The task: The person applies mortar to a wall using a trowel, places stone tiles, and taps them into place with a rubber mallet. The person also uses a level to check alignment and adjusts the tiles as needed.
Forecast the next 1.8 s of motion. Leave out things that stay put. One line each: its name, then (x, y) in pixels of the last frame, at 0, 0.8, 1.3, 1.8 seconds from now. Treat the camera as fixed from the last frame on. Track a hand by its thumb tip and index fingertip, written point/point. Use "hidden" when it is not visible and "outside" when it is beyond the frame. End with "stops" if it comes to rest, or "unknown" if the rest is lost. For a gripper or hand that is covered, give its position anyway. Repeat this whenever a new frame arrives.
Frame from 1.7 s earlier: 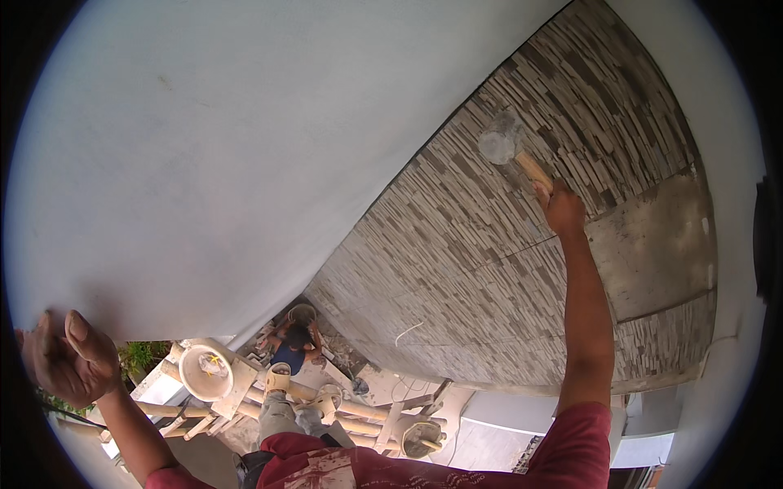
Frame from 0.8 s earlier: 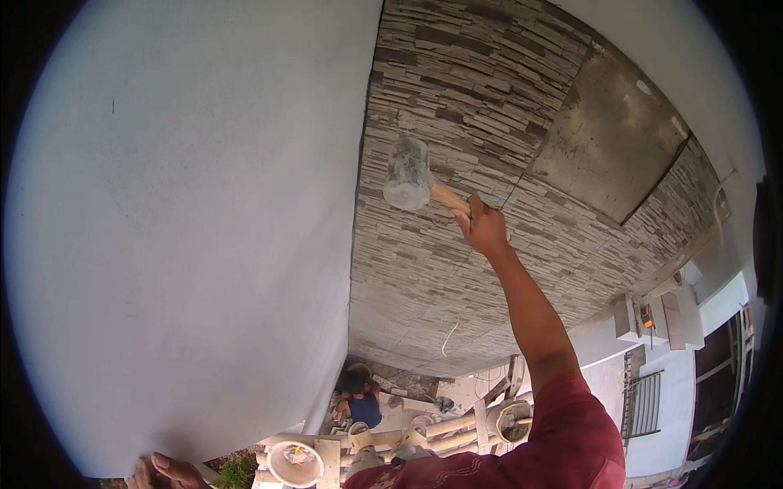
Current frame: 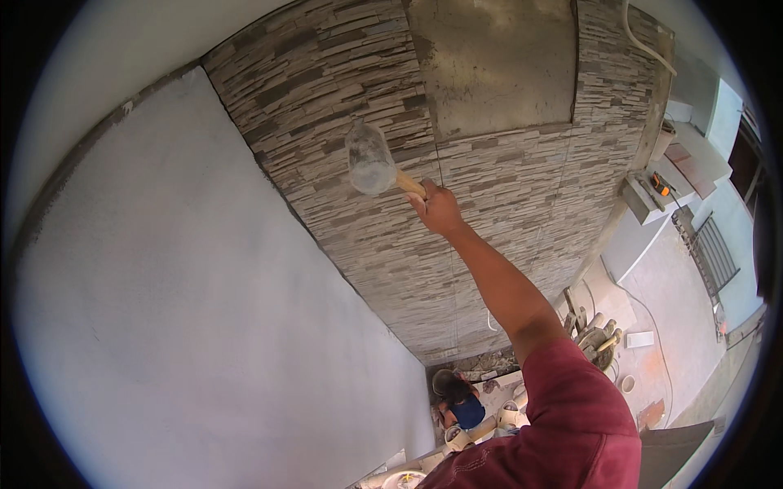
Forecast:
rubber mallet with wooden handle: (384, 171) (374, 112) (337, 105) (349, 73)
right hand: (403, 191)/(420, 196) (373, 149)/(378, 170) (369, 144)/(389, 147) (372, 109)/(395, 117)

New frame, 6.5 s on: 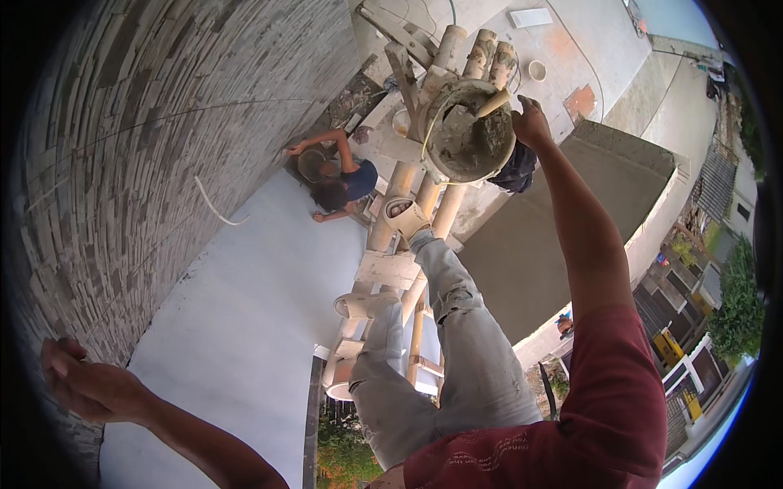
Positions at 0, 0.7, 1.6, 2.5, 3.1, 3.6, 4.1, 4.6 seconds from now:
mortar trowel with wooden handle: (478, 116) (473, 144) (510, 200) outside hidden hidden hidden hidden
mortar bucket with yellow handle: (469, 132) (468, 131) (454, 117) (471, 132) stops
left hand: (52, 356)/(52, 336) (434, 169)/(429, 163) (401, 107)/(397, 107) (171, 307)/(196, 286) unknown
right hand: (515, 112)/(520, 94) (481, 160)/(493, 155) (506, 227)/(515, 220) (478, 250)/(480, 239) unknown

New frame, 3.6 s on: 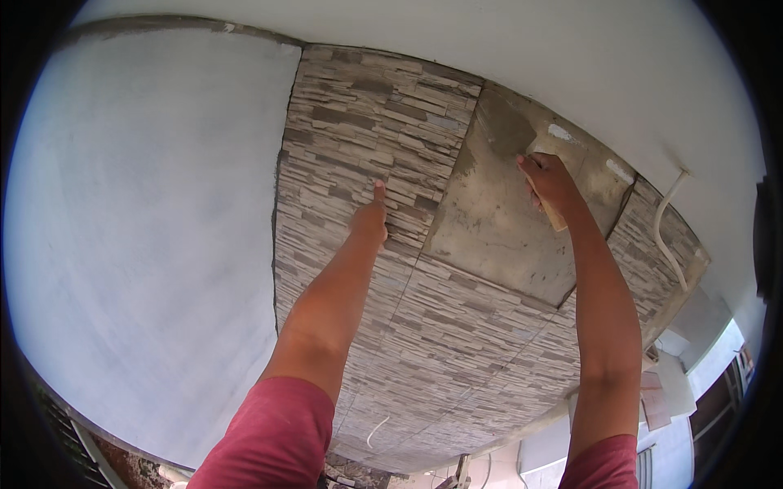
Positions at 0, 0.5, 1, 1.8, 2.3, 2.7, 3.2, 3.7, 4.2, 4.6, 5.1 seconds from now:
mortar trowel with wooden handle: (517, 144) (519, 138) (512, 137) (516, 149) (504, 165) (494, 157) (483, 163) (481, 177) (456, 232) (479, 297) (493, 429)
stone-pattern wall tile: (373, 147) (373, 147) (373, 147) (373, 147) (377, 135) (377, 135) (376, 123) (385, 111) (338, 139) (312, 150) (348, 180)
left hand: (385, 185)/(355, 196) (387, 174)/(348, 202) (395, 189)/(342, 191) (405, 228)/(396, 199) (387, 168)/(350, 214) (389, 175)/(353, 215) (378, 37)/(364, 73) (389, 51)/(368, 83) (330, 118)/(324, 138) (298, 180)/(312, 183) (281, 195)/(295, 174)
right hand: (518, 158)/(521, 175) (516, 150)/(526, 169) (502, 147)/(517, 167) (510, 165)/(524, 181) (481, 158)/(485, 173) (464, 131)/(478, 149) (459, 138)/(479, 161) (455, 149)/(465, 167) (430, 230)/(442, 219) (437, 322)/(452, 310) (459, 446)/(468, 439)

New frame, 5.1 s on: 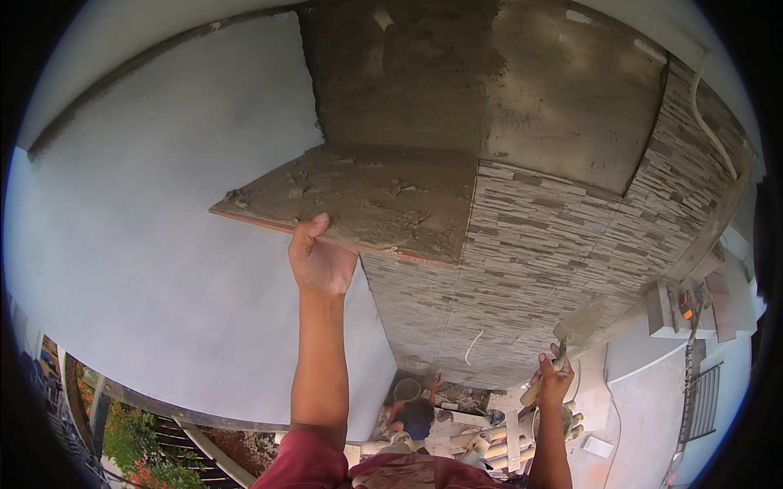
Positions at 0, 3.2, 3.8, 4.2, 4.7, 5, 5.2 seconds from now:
mortar trowel with wooden handle: (569, 337) (562, 421) (556, 203) (354, 132) (281, 179) (274, 199) (265, 218)
stone-pattern wall tile: (369, 198) (310, 146) (369, 201) (369, 189) (359, 182) (381, 186) (380, 183)
left hand: (320, 217)/(324, 183) (233, 168)/(263, 152) (318, 215)/(333, 196) (338, 207)/(343, 194) (353, 202)/(343, 186) (362, 202)/(350, 187) (354, 195)/(346, 183)
right hand: (540, 357)/(550, 347) (562, 431)/(561, 431) (599, 262)/(596, 244) (391, 175)/(387, 138) (323, 245)/(293, 208) (297, 288)/(298, 270) (292, 309)/(284, 287)

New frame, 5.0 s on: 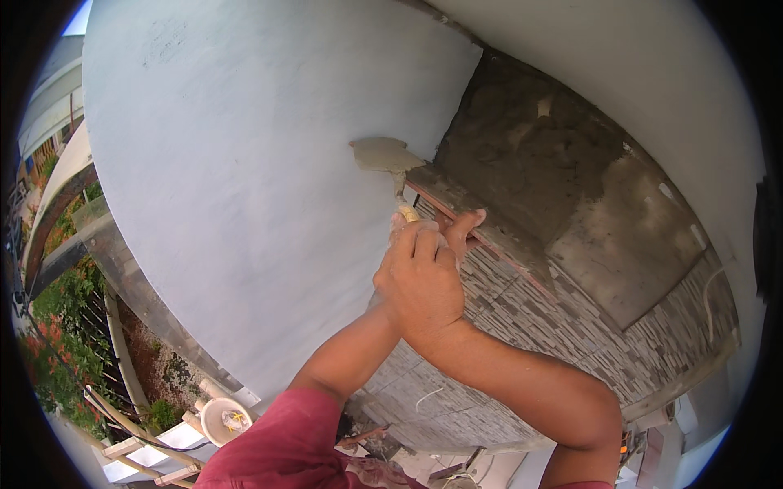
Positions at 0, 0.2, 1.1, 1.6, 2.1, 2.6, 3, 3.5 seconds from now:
mortar trowel with wooden handle: (393, 169) (376, 177) (448, 182) (582, 322) outside (471, 488) stops
stone-pattern wall tile: (471, 218) (475, 215) (459, 206) (484, 220) (451, 172) (438, 170) (483, 185) (497, 205)
left hand: (472, 220)/(461, 204) (476, 211)/(465, 198) (475, 215)/(461, 201) (482, 205)/(483, 203) (412, 118)/(425, 122) (401, 115)/(406, 125) (442, 136)/(447, 129) (521, 97)/(512, 108)
right hand: (402, 253)/(414, 239) (388, 268)/(397, 245) (488, 257)/(482, 227) (575, 410)/(586, 387) outside outside (523, 382)/(524, 381) (523, 238)/(531, 245)

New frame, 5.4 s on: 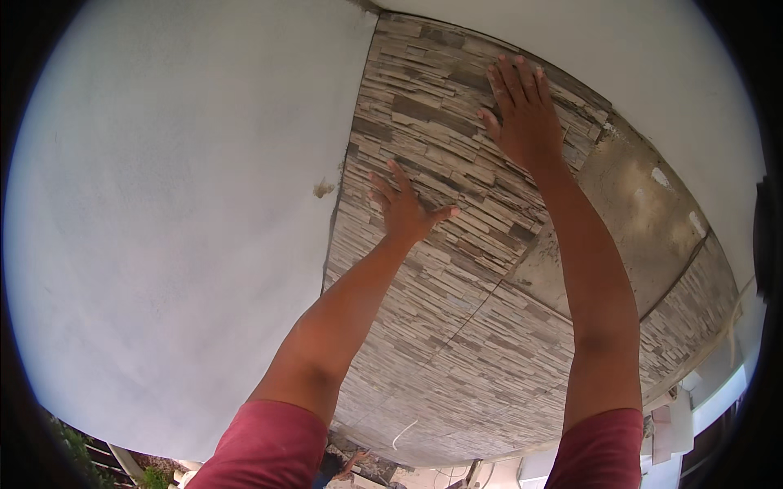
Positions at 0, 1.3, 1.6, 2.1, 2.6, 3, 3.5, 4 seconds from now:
stone-pattern wall tile: (459, 149) (462, 181) (465, 183) (457, 194) (483, 148) (458, 150) (460, 215) (460, 215)
left hand: (459, 213)/(388, 164) (456, 195)/(382, 143) (461, 186)/(386, 132) (460, 186)/(387, 133) (463, 188)/(391, 142) (459, 187)/(389, 137) (432, 165)/(383, 118) unknown
right hand: (487, 107)/(492, 67) (536, 191)/(540, 219) (537, 193)/(539, 221) (534, 190)/(542, 207) (496, 129)/(506, 90) (447, 119)/(452, 77) (433, 396)/(448, 381) (610, 470)/(606, 476)

